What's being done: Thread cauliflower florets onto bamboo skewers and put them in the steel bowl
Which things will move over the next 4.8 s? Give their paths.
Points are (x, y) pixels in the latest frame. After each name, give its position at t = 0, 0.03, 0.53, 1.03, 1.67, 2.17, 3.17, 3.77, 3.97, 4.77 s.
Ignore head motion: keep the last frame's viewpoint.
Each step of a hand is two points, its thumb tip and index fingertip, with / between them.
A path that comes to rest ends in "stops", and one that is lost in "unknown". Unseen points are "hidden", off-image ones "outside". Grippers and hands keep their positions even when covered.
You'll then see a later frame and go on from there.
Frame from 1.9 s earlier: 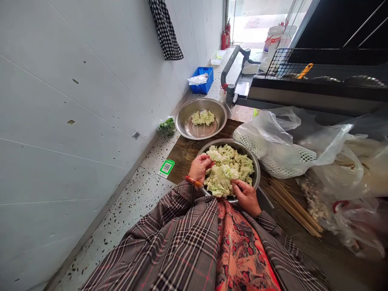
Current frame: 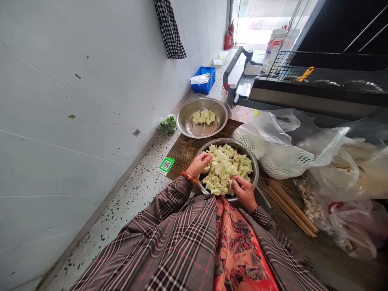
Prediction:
bamboo skewer of cauliflower: (224, 167) (223, 167) (226, 168) (228, 168) (237, 167) (242, 165) (238, 165) (227, 166) (223, 170) (223, 170)
left hand: (214, 157)/(213, 157) (214, 156)/(214, 157) (221, 159)/(220, 161) (227, 163)/(225, 166) (214, 151)/(217, 156) (210, 157)/(210, 159) (223, 187)/(223, 188) (209, 158)/(209, 158) (210, 159)/(211, 158) (207, 160)/(208, 159)

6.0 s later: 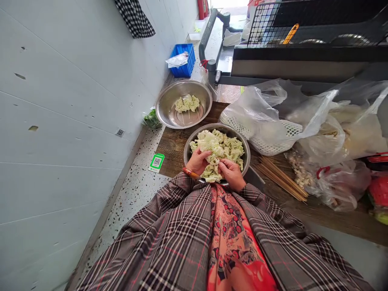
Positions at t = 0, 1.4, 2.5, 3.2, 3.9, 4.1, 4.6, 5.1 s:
bamboo skewer of cauliflower: (210, 148) (213, 151) (216, 155) stops
left hand: (213, 152)/(211, 141) (208, 145)/(207, 144) (211, 148)/(210, 153) (201, 147)/(200, 143) (202, 145)/(200, 144) stops
right hand: (218, 162)/(215, 165) (222, 164)/(220, 167) (222, 166)/(221, 169) (225, 169)/(224, 171) stops

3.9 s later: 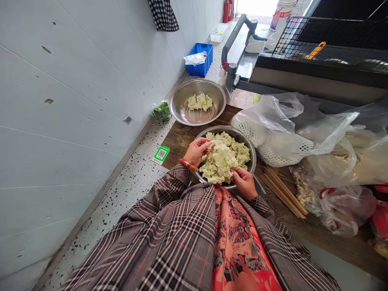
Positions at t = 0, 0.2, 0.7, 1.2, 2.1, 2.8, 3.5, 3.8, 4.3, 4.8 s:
left hand: (213, 143)/(211, 142) (214, 144)/(211, 143) (213, 143)/(210, 143) (212, 145)/(209, 144) (212, 146)/(207, 147) (213, 151)/(211, 150) (211, 146)/(212, 146) (212, 146)/(212, 148) (214, 151)/(211, 153) (208, 151)/(212, 154)
right hand: (231, 171)/(229, 173) (231, 172)/(229, 173) (231, 172)/(229, 174) (230, 173)/(228, 175) (230, 172)/(227, 174) (228, 171)/(226, 174) (227, 172)/(225, 173) (227, 171)/(225, 173) (224, 170)/(223, 173) (227, 161)/(226, 161)

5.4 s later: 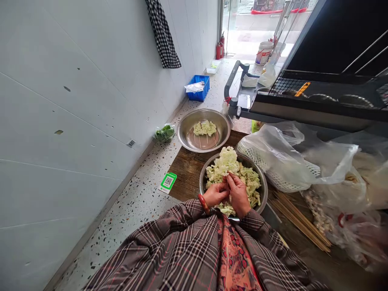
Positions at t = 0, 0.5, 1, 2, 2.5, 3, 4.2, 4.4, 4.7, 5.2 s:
bamboo skewer of cauliflower: (228, 162) (191, 129) (193, 129) stops
bamboo skewer: hidden hidden hidden hidden (274, 206) (277, 198) (266, 193) (266, 193) (266, 194) (247, 192)
cauliflower floret: (228, 153) (189, 121) hidden hidden hidden hidden hidden hidden hidden hidden
cauliflower floret: hidden hidden hidden hidden hidden hidden hidden hidden (247, 179) (239, 181)
left hand: (232, 192)/(228, 194) (197, 142)/(196, 142) unknown
right hand: (228, 177)/(227, 174) (238, 190)/(241, 187) (234, 192)/(236, 191) (286, 209)/(281, 209) (286, 200)/(285, 198) (282, 199)/(280, 199) (271, 197)/(266, 193) (270, 198)/(266, 195) (270, 198)/(265, 195) (253, 202)/(246, 193)

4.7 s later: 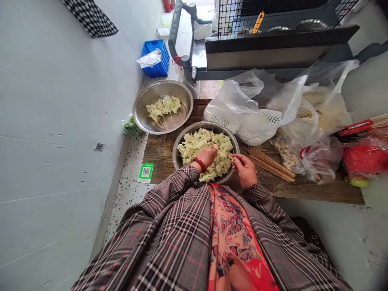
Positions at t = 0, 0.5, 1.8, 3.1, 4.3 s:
bamboo skewer: (232, 155) (210, 160) (211, 161) (211, 163) (211, 166)
cauliflower floret: (215, 147) (201, 152) (207, 154) (206, 159) (204, 156)
left hand: (217, 153)/(217, 156) (202, 155)/(200, 157) (206, 158)/(204, 159) (207, 163)/(205, 166) (204, 158)/(201, 165)
right hand: (234, 158)/(232, 156) (217, 167)/(210, 162) (220, 169)/(210, 162) (217, 169)/(209, 165) (216, 171)/(211, 169)

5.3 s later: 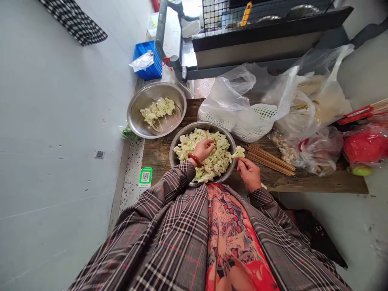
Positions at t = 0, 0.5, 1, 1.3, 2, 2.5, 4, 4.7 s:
bamboo skewer: (238, 158) (235, 160) (219, 163) (215, 166) (213, 168) (210, 169) (213, 170) (209, 168)
cauliflower floret: (239, 152) (236, 154) (218, 156) (213, 159) (211, 162) (209, 163) (210, 164) (208, 162)
cauliflower floret: hidden hidden (196, 156) (194, 161) (194, 163) (198, 163) (200, 166) (203, 164)
left hand: (215, 147)/(216, 144) (215, 142)/(216, 142) (194, 147)/(193, 152) (194, 159)/(195, 151) (195, 162)/(197, 157) (198, 162)/(199, 159) (200, 168)/(200, 165) (201, 166)/(204, 161)
right hand: (240, 162)/(234, 159) (237, 163)/(233, 160) (222, 166)/(218, 164) (218, 169)/(214, 168) (216, 171)/(212, 169) (214, 173)/(210, 172) (215, 174)/(211, 172) (210, 171)/(207, 170)

